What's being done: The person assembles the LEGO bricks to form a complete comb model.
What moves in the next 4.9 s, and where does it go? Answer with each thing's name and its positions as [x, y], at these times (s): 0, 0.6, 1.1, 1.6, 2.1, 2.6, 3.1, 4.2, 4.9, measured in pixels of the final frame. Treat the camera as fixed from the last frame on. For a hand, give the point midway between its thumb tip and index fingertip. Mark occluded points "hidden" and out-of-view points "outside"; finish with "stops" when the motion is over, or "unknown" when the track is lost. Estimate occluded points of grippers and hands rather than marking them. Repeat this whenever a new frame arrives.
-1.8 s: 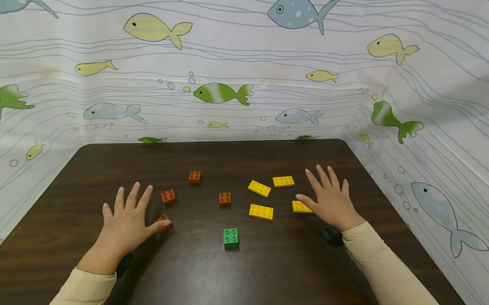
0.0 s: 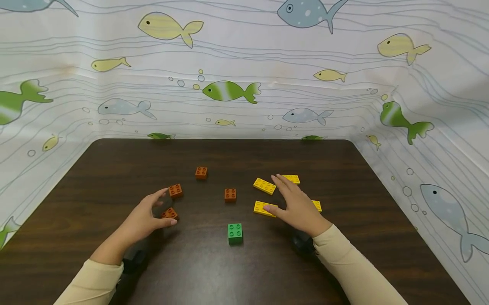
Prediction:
brown 2x2 brick: [170, 215] [170, 215] [170, 215] [170, 215] [170, 217] [170, 218] [179, 213] [215, 216] [227, 222]
left hand: [167, 206] [168, 212] [166, 216] [168, 219] [167, 219] [167, 220] [176, 216] [214, 219] [225, 225]
right hand: [265, 193] [250, 205] [237, 217] [235, 229] [234, 235] stops

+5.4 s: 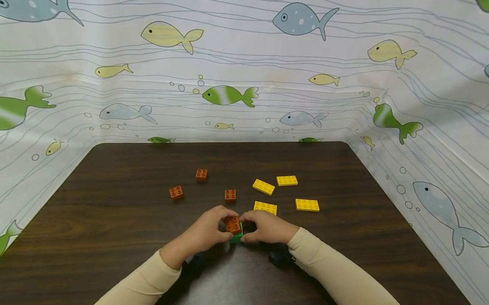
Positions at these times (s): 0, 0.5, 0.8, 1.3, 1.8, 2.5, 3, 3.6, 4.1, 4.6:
right hand: [234, 235] [234, 235] [234, 235] [235, 230] [234, 230] [235, 230] [235, 231] [238, 224] [250, 204] [257, 201]

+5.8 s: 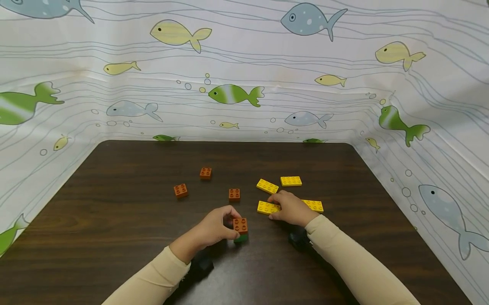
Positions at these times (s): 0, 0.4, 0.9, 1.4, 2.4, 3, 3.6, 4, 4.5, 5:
yellow 2x4 plate: [269, 208] [269, 208] [266, 206] [258, 205] [249, 217] [247, 221] stops
right hand: [265, 212] [266, 212] [262, 210] [255, 209] [246, 221] [244, 225] stops

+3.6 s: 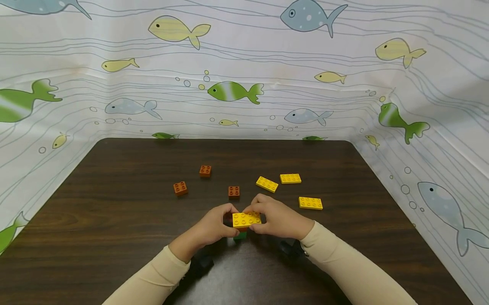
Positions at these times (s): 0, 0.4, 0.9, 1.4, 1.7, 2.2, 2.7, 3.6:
left hand: [236, 229] [236, 225] [235, 224] [235, 225] [235, 225] [223, 214] [194, 189] [171, 181]

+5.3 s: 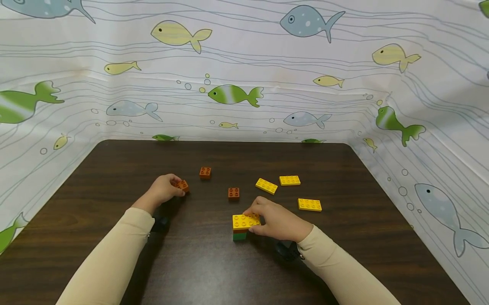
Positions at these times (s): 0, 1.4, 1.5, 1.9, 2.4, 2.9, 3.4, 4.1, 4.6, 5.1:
brown 2x2 brick: [181, 186] [218, 191] [222, 194] [231, 202] [236, 212] [238, 217] stops
left hand: [178, 189] [216, 195] [219, 198] [228, 207] [234, 218] [236, 222] stops

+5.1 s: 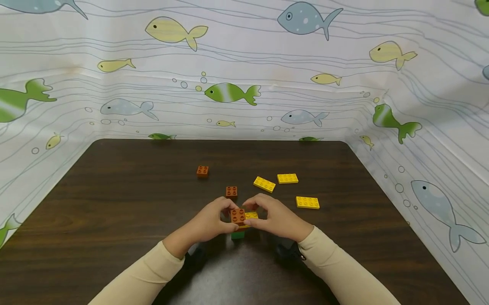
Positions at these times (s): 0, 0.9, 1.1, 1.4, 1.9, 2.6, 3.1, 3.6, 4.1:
yellow 2x4 plate: [308, 202] [308, 202] [308, 202] [308, 202] [308, 202] [309, 203] [303, 200] [284, 200] [268, 203]
right hand: [240, 217] [286, 189] [293, 187] [300, 190] [303, 197] [305, 204] [300, 203] [281, 204] [264, 207]

